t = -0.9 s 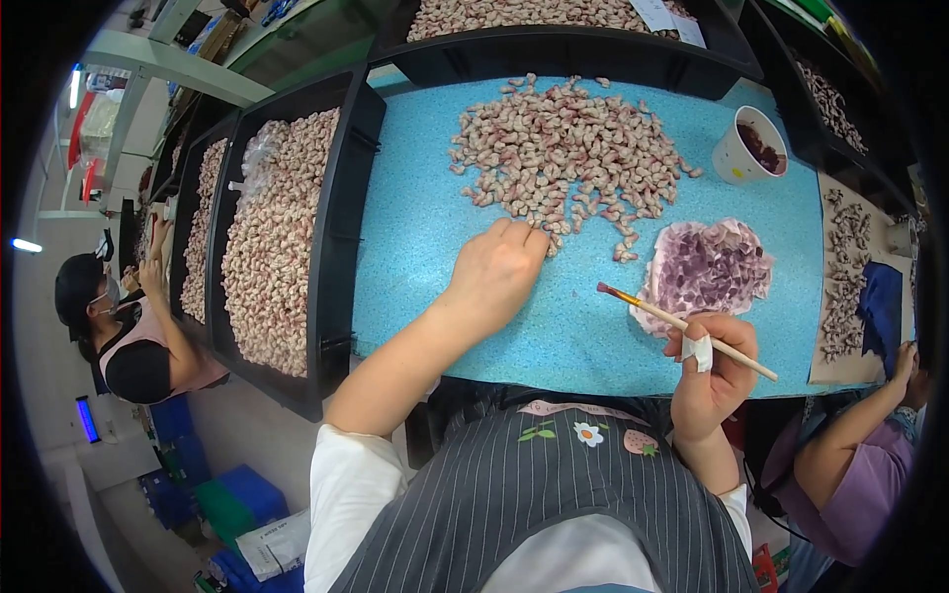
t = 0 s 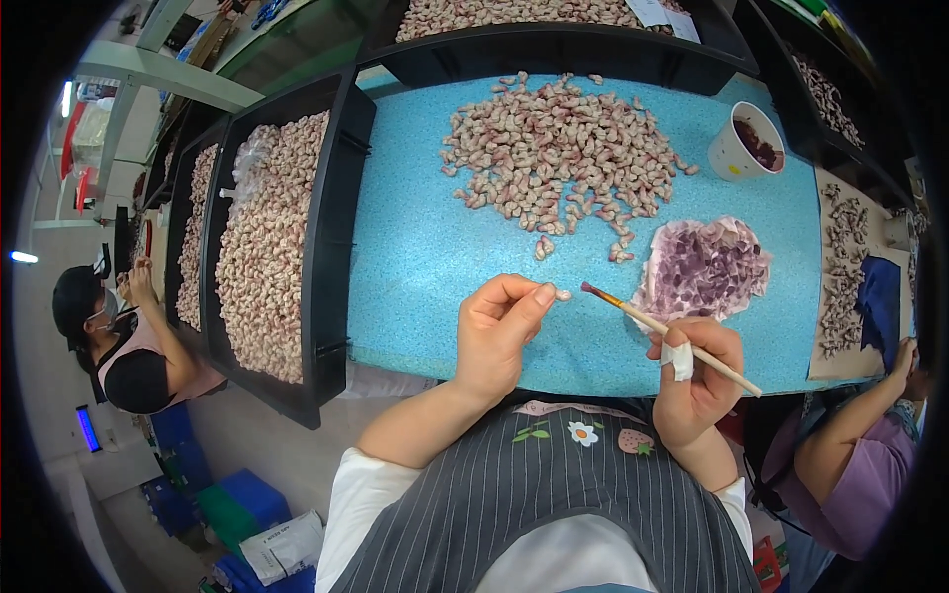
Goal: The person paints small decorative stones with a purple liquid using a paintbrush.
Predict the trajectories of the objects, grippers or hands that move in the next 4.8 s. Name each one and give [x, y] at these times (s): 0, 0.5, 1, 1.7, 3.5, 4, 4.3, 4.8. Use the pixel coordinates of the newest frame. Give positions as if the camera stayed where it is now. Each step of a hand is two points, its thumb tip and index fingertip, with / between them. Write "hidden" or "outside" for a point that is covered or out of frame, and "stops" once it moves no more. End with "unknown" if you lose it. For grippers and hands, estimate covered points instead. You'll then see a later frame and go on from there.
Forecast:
wooden paintbrush: [672, 338] [679, 335] [670, 340] [657, 347] [696, 350] [671, 339] [663, 345] [687, 341]
small cream and purple stone: [562, 295] [460, 252] hidden hidden hidden hidden hidden hidden
small cream and purple stone: [544, 248] [544, 248] [544, 251] [566, 291] hidden hidden hidden hidden
small cream and purple stone: hidden hidden hidden hidden [545, 301] [561, 314] [553, 313] hidden
left hand: [546, 292]/[548, 298] [412, 255]/[432, 251] [529, 254]/[536, 242] [550, 290]/[562, 305] [531, 298]/[530, 290] [542, 325]/[547, 313] [535, 322]/[541, 312] [533, 258]/[533, 241]

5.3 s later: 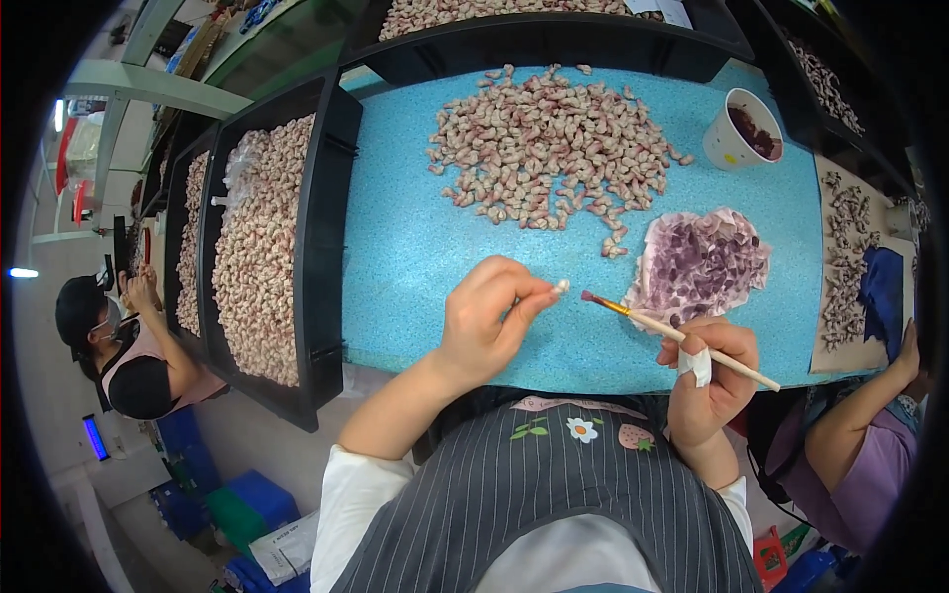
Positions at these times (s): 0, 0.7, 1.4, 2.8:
small cream and purple stone: [560, 286] [564, 311] [307, 245] hidden
left hand: [548, 295]/[542, 291] [554, 322]/[550, 313] [365, 256]/[362, 241] [553, 300]/[558, 310]
right hand: [682, 347]/[697, 333] [660, 354]/[676, 341] [678, 344]/[690, 336] [665, 356]/[682, 347]

